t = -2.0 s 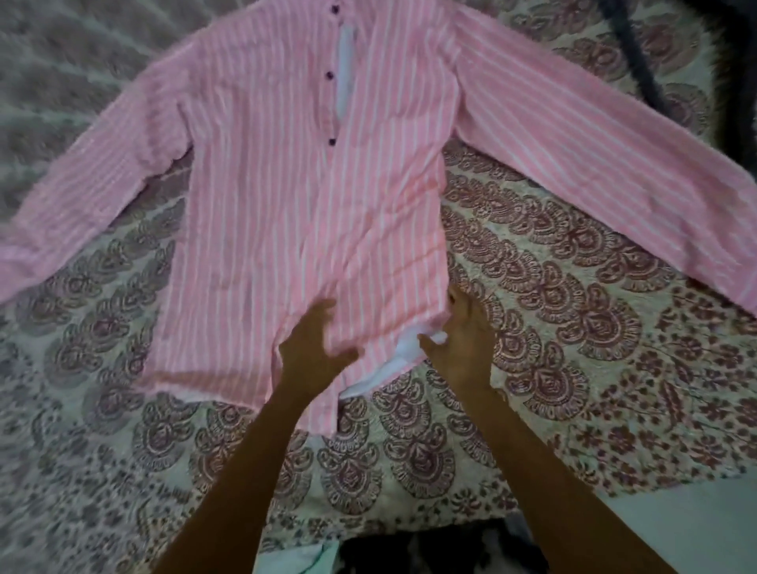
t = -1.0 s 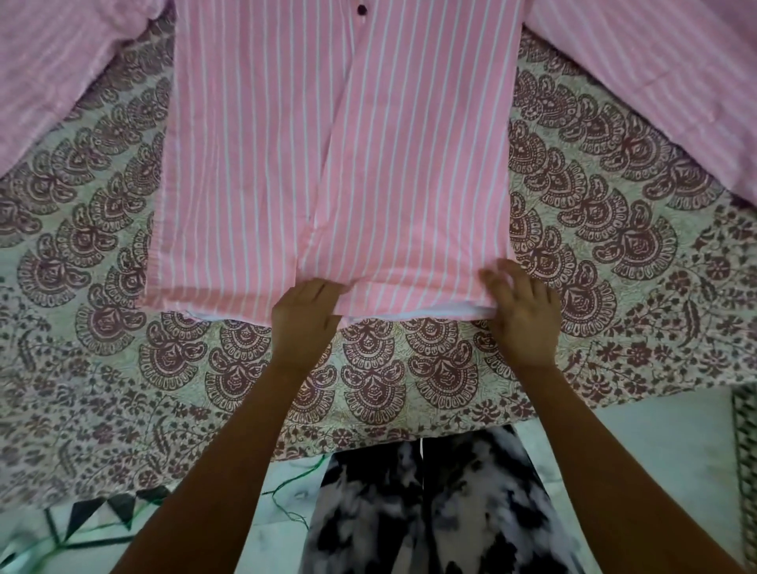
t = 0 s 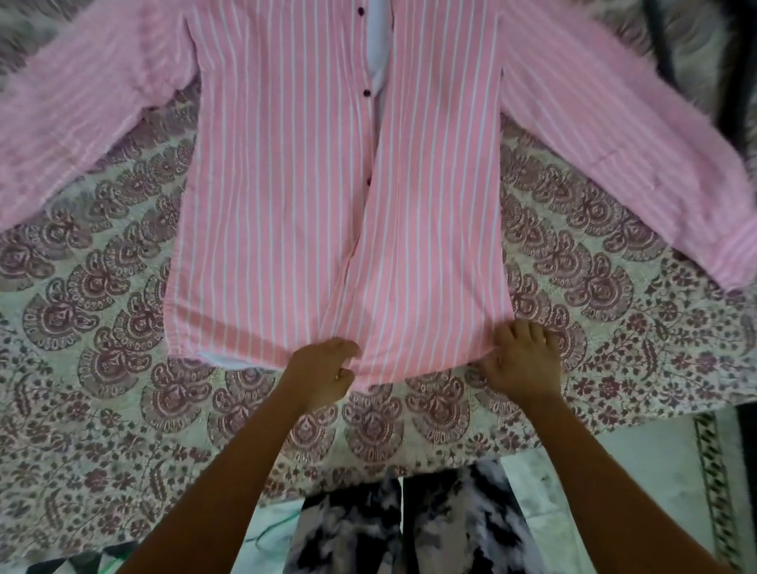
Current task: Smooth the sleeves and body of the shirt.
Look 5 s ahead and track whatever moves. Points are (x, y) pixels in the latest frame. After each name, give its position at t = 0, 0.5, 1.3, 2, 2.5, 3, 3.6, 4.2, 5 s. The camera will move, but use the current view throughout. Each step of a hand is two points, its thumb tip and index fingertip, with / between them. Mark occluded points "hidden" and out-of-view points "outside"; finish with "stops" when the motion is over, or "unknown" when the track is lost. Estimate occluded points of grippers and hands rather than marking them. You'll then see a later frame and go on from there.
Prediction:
pink striped shirt: (361, 142) (360, 147) (377, 157) (372, 130) (358, 138) (347, 119) (348, 115) (341, 124) (346, 142)
left hand: (352, 365)/(359, 347) (346, 139)/(365, 130) outside outside (388, 36)/(363, 30) (349, 34)/(344, 54) (363, 318)/(353, 299) (332, 385)/(327, 391) (370, 305)/(363, 302)
right hand: (490, 349)/(505, 338) (463, 172)/(460, 179) outside outside (402, 101)/(407, 79) (338, 200)/(348, 207) (362, 348)/(373, 303) (405, 372)/(397, 352) (492, 299)/(482, 289)

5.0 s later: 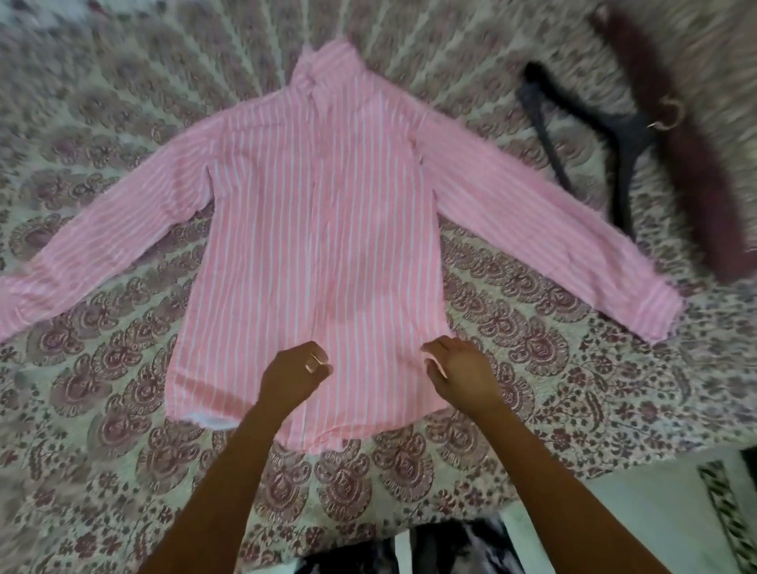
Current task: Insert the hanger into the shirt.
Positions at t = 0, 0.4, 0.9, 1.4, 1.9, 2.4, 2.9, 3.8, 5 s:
pink striped shirt: (322, 243) (322, 243) (322, 243) (322, 243) (322, 243) (322, 243) (322, 243) (322, 213) (350, 220)
black plastic hanger: (606, 136) (606, 136) (572, 149) (530, 110) (365, 177) (207, 163) (212, 141) (244, 114) (334, 66)
left hand: (332, 367)/(326, 365) (498, 255)/(507, 249) (562, 204)/(557, 203) (561, 133)/(541, 106) (370, 151)/(349, 118) (178, 156)/(164, 164) (189, 137)/(177, 137) (229, 111)/(214, 106) (317, 72)/(311, 49)
right hand: (430, 358)/(426, 351) (581, 249)/(574, 239) (615, 213)/(627, 209) (642, 176)/(643, 162) (490, 200)/(484, 169) (367, 149)/(379, 137) (324, 140)/(331, 124) (335, 82)/(335, 86) (368, 72)/(372, 59)

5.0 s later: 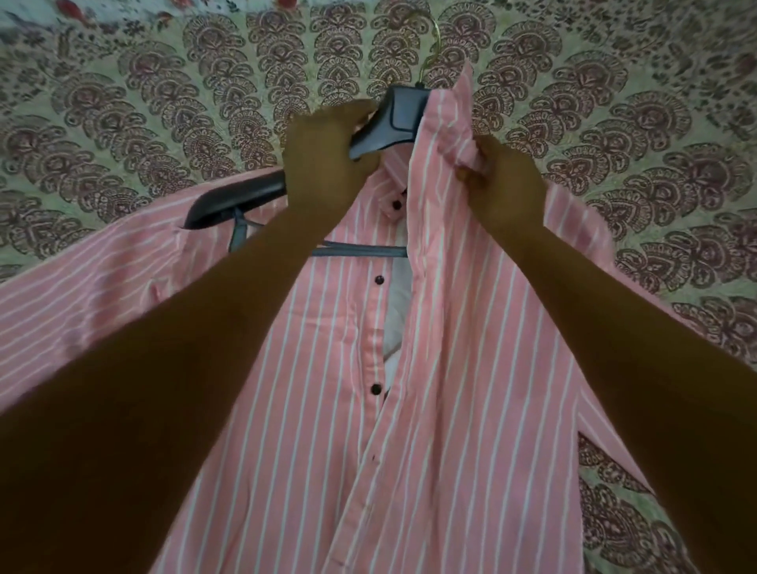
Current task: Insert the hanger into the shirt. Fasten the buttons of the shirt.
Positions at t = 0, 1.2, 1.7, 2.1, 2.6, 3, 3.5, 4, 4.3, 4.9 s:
pink striped shirt: (396, 426) (378, 450) (372, 443) (372, 450) (367, 430) (355, 434) (355, 434) (335, 448) (322, 475) (303, 534)
black plastic hanger: (400, 136) (452, 123) (449, 133) (434, 131) (373, 252) stops
left hand: (377, 153)/(371, 113) (222, 147)/(241, 152) (241, 124)/(257, 123) unknown
right hand: (464, 161)/(472, 139) (502, 168)/(515, 144) (509, 175)/(515, 153) (501, 171)/(507, 136) (425, 172)/(423, 155) (409, 250)/(413, 211) outside/(357, 517) outside outside outside

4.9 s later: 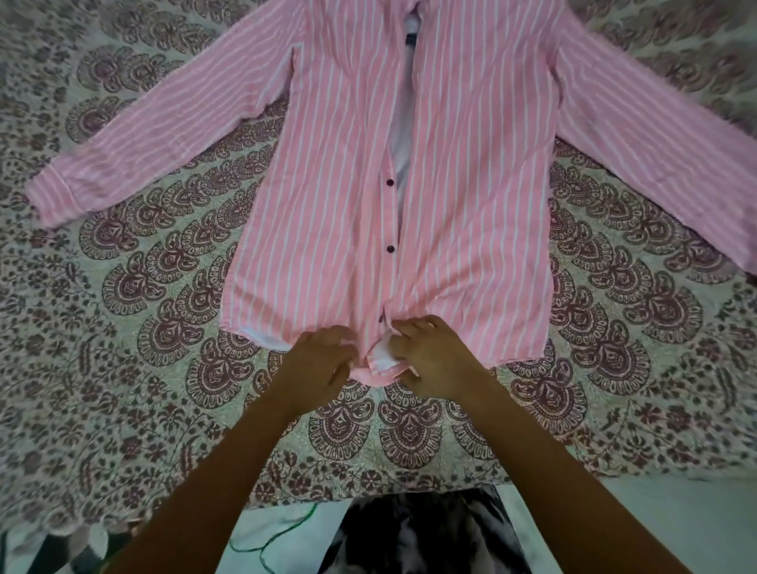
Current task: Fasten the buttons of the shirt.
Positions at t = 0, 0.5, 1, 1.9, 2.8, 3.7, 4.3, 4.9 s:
pink striped shirt: (402, 142) (396, 144) (396, 169) (388, 192) (386, 216) stops
left hand: (347, 364)/(355, 362) (365, 343)/(368, 342) (379, 351)/(375, 326) (350, 361)/(355, 358) (355, 378)/(360, 383) (374, 345)/(382, 342) stops
right hand: (405, 376)/(395, 343) (396, 357)/(403, 320) (439, 366)/(422, 332) (403, 368)/(402, 356) (390, 376)/(394, 357) (395, 357)/(391, 347) (387, 353)/(384, 350) (389, 348)/(385, 347)

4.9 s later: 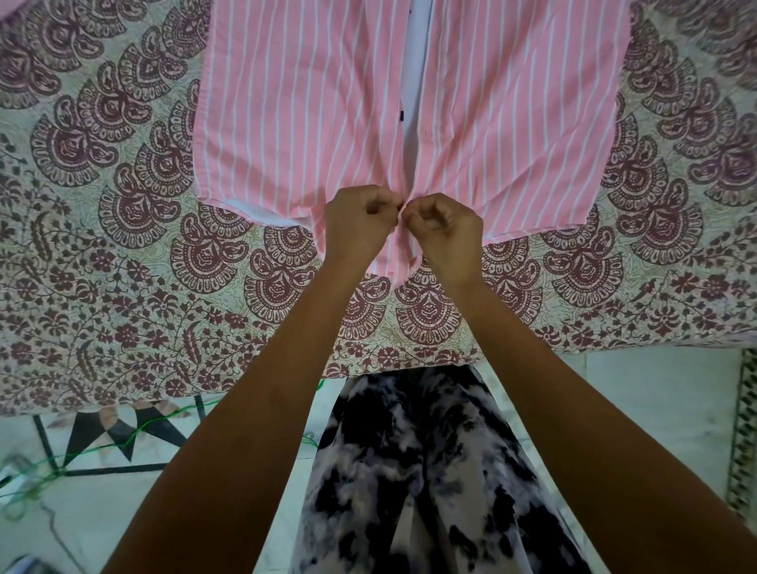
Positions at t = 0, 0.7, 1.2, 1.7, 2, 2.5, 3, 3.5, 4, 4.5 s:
pink striped shirt: (414, 24) (414, 28) (417, 23) outside outside (427, 9) (425, 10) outside outside outside
left hand: (395, 212)/(408, 202) (397, 201)/(400, 199) (390, 195)/(391, 191) (396, 114)/(403, 108) (404, 118)/(407, 121) (392, 109)/(394, 109) (406, 116)/(416, 117) (408, 104)/(417, 104) (398, 116)/(413, 97) (422, 107)/(427, 101)
right hand: (411, 217)/(406, 216) (414, 203)/(411, 209) (407, 205)/(408, 209) (407, 154)/(428, 141) (427, 164)/(450, 143) (433, 147)/(433, 143) (428, 139)/(427, 129) (428, 126)/(426, 115) (423, 117)/(418, 114) (424, 112)/(426, 108)

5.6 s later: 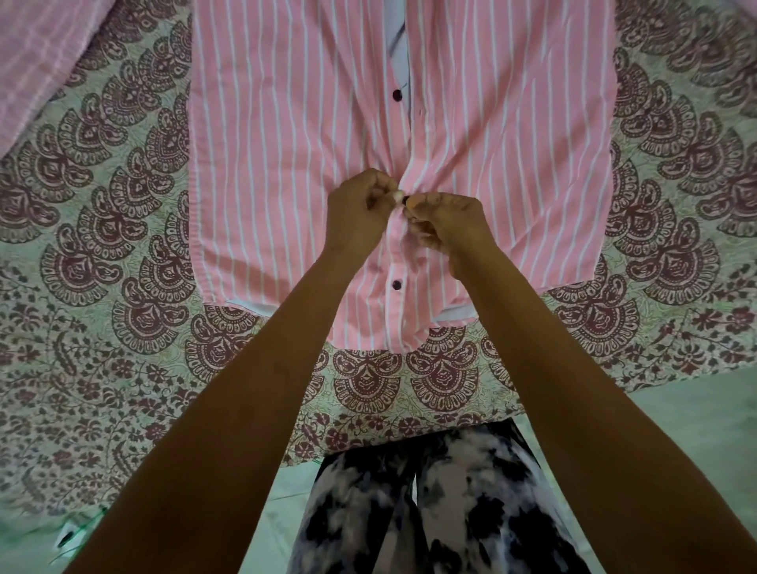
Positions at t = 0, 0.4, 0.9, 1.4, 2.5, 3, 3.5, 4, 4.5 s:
pink striped shirt: (405, 101) (402, 94) (406, 90) (409, 85) (403, 75) (401, 75) (401, 78) stops
left hand: (394, 198)/(395, 197) (366, 146)/(377, 131) (385, 104)/(398, 88) (391, 92)/(403, 88) (388, 87)/(403, 74) (400, 82)/(404, 77) (394, 86)/(398, 78) (393, 87)/(399, 79) (378, 85)/(390, 72)
right hand: (410, 207)/(408, 205) (415, 153)/(424, 133) (441, 122)/(437, 108) (437, 121)/(432, 108) (413, 88)/(408, 82) (413, 90)/(411, 79) (409, 95)/(410, 88) (416, 99)/(408, 88) (427, 94)/(418, 88)

